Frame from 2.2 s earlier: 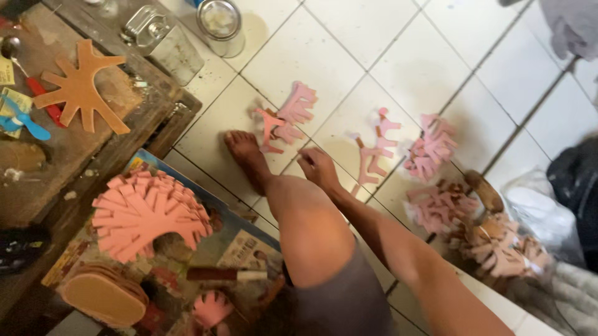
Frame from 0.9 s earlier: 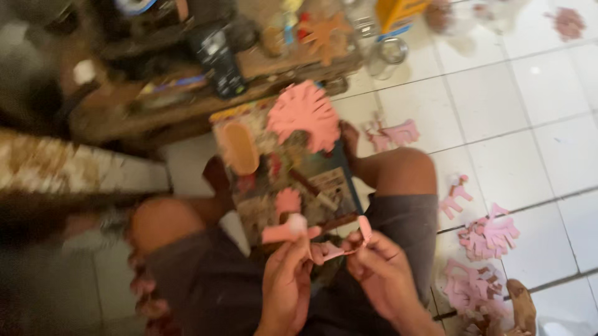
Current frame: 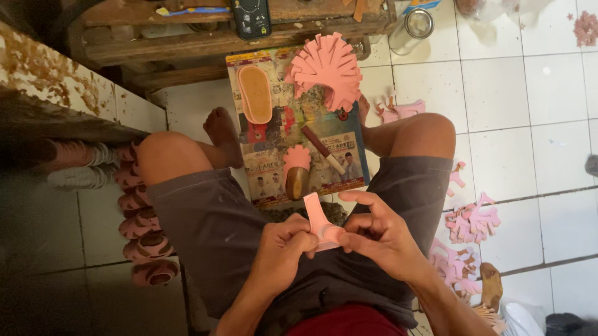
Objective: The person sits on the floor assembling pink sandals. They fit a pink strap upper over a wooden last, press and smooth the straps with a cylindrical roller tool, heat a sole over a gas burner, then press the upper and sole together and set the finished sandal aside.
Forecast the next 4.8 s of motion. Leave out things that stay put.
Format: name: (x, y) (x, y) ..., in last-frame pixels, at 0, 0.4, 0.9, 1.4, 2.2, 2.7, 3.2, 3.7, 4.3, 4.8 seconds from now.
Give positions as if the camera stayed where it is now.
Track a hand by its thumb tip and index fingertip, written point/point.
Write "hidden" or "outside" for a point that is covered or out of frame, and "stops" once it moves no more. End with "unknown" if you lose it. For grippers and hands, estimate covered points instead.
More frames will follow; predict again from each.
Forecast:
pink sandal heel and ankle strap: (322, 229) (319, 231) (321, 236) (317, 237) (320, 232) (327, 235) (322, 239) (383, 187) (348, 193) (339, 189)
wooden last with pink sandal upper: (297, 172) (297, 172) (297, 172) (297, 172) (297, 172) (297, 172) (297, 172) (297, 172) (306, 168) (324, 182)
left hand: (314, 239)/(313, 251) (313, 231)/(317, 245) (313, 229)/(311, 244) (309, 226)/(315, 234) (316, 234)/(309, 252) (320, 240)/(325, 244) (329, 255)/(334, 249) (314, 173)/(309, 161) (302, 161)/(299, 154) (332, 189)/(333, 175)
right hand: (346, 238)/(344, 199) (342, 237)/(336, 211) (338, 254)/(336, 247) (345, 270)/(343, 262) (332, 243)/(335, 203) (335, 263)/(335, 239) (334, 256)/(338, 252) (366, 211)/(360, 204) (356, 214)/(363, 202) (348, 213)/(352, 181)

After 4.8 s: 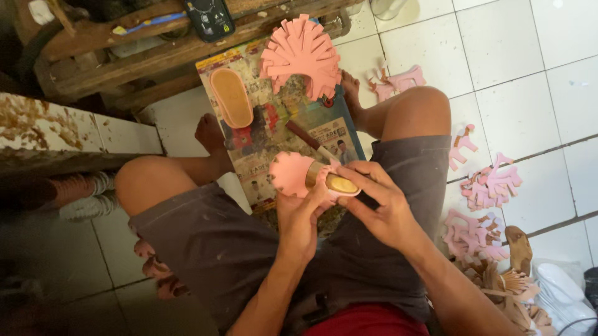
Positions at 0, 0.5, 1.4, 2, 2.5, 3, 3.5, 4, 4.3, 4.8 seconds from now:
pink sandal heel and ankle strap: (325, 183) (326, 202) (319, 204) (317, 208) (337, 173) (255, 206) (214, 215) (222, 215) stops
wooden last with pink sandal upper: (310, 177) (307, 199) (302, 205) (296, 209) (314, 152) (261, 181) (202, 213) (209, 213) stops
left hand: (319, 183)/(320, 167) (314, 225)/(288, 186) (307, 220)/(296, 185) (298, 228)/(288, 193) (326, 189)/(316, 183) (253, 207)/(238, 203) (211, 213)/(202, 210) (215, 210)/(210, 205) (218, 212)/(205, 211) (219, 211)/(211, 209)
right hand: (340, 205)/(337, 172) (331, 237)/(340, 199) (328, 237)/(337, 203) (321, 242)/(332, 208) (357, 173)/(344, 173) (296, 211)/(301, 183) (214, 207)/(209, 201) (214, 203)/(215, 196) (213, 200)/(215, 196) (216, 207)/(218, 200)

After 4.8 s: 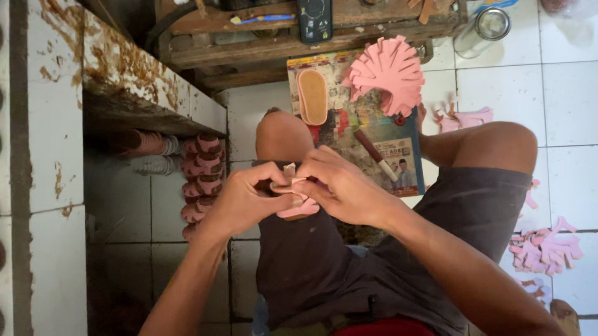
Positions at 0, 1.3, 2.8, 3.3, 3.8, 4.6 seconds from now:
pink sandal heel and ankle strap: (298, 203) (310, 230) (359, 222) (309, 202) (307, 211) (308, 211)
wooden last with pink sandal upper: (297, 194) (321, 216) (362, 204) (318, 190) (311, 202) (319, 189)
left hand: (295, 195)/(288, 191) (304, 245)/(293, 234) (329, 213)/(370, 212) (312, 212)/(299, 203) (310, 222)/(300, 210) (316, 217)/(296, 213)
right hand: (298, 190)/(302, 184) (318, 204)/(304, 186) (353, 176)/(376, 159) (330, 190)/(319, 163) (317, 197)/(305, 189) (338, 171)/(333, 140)

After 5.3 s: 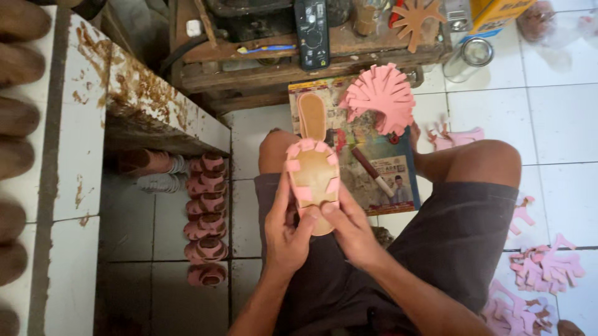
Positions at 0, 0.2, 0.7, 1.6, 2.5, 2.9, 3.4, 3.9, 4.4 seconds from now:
pink sandal heel and ankle strap: (316, 211) (313, 209) (302, 199) (296, 221) (300, 211) (330, 213) (326, 185) (351, 206) (354, 207)
wooden last with pink sandal upper: (314, 185) (310, 185) (294, 174) (292, 196) (297, 182) (311, 189) (307, 184) (361, 212) (358, 216)
left hand: (314, 208)/(291, 166) (310, 210)/(287, 167) (284, 170)/(286, 142) (286, 187)/(289, 180) (280, 145)/(296, 148) (265, 162)/(303, 151) (258, 189)/(293, 169) (348, 251)/(344, 207) (347, 256)/(348, 211)
right hand: (328, 205)/(322, 173) (322, 206)/(314, 170) (308, 171)/(300, 144) (305, 186)/(293, 167) (328, 183)/(310, 164) (341, 184)/(319, 168) (322, 210)/(330, 163) (363, 183)/(342, 155) (387, 163)/(346, 165)

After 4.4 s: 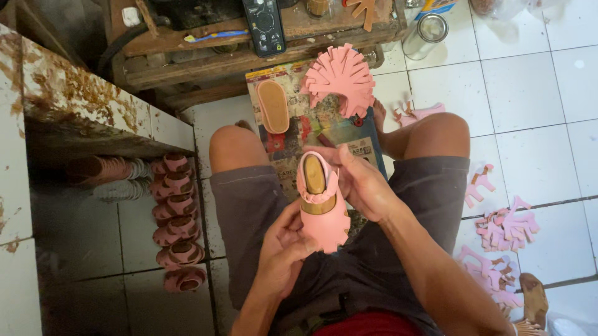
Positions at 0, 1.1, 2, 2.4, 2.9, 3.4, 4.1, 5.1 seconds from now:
pink sandal heel and ankle strap: (318, 193) (309, 198) (243, 242) (229, 216) (244, 211) (254, 203) (255, 205) (265, 207)
wooden last with pink sandal upper: (322, 202) (310, 210) (235, 219) (224, 191) (245, 180) (250, 180) (251, 178) (259, 184)
maroon and white cylindrical roller tool: (326, 142) (326, 142) (329, 148) (334, 148) (265, 200) (291, 188) (285, 206) (261, 177)
left hand: (313, 244)/(313, 198) (297, 247)/(307, 201) (202, 207)/(238, 181) (186, 176)/(216, 151) (236, 159)/(240, 148) (243, 159)/(240, 145) (245, 160)/(239, 143) (243, 163)/(248, 149)
right hand: (346, 145)/(307, 151) (340, 154)/(306, 157) (316, 171)/(327, 139) (333, 157)/(327, 149) (285, 202)/(271, 189) (298, 195)/(287, 175) (300, 211)/(289, 191) (291, 192)/(285, 172)

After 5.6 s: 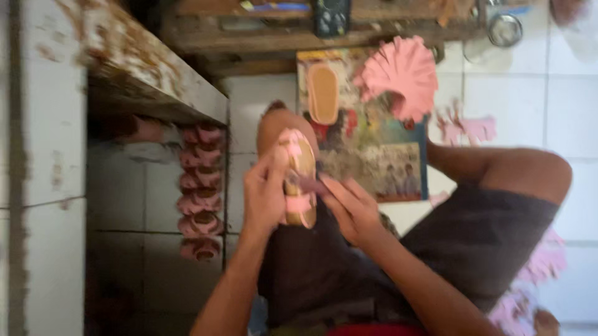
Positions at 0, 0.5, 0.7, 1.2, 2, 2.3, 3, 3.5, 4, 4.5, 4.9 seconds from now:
pink sandal heel and ankle strap: (297, 203) (294, 219) (292, 219) (298, 223) hidden hidden hidden hidden hidden hidden (334, 181)
wooden last with pink sandal upper: (298, 178) (299, 185) (297, 186) (305, 191) (300, 167) (304, 168) (310, 168) (316, 176) (313, 183) (311, 191) (361, 206)
maroon and white cylindrical roller tool: (316, 187) (309, 174) (347, 166) (325, 178) (343, 167) (348, 166) (347, 182) (349, 178) (344, 191) (334, 185) (357, 134)
left hand: (283, 154)/(294, 145) (319, 197)/(316, 152) (319, 196)/(318, 153) (323, 201)/(324, 158) (321, 195)/(316, 136) (326, 193)/(322, 143) (327, 193)/(326, 145) (330, 194)/(328, 141) (326, 196)/(328, 149) (322, 200)/(326, 159) (395, 245)/(403, 210)
right hand: (328, 195)/(325, 175) (335, 187)/(331, 161) (351, 178)/(345, 154) (350, 186)/(346, 165) (356, 185)/(355, 159) (354, 177)/(350, 152) (355, 186)/(354, 162) (365, 187)/(366, 161) (356, 194)/(357, 171) (351, 196)/(347, 174) (334, 194)/(327, 174)

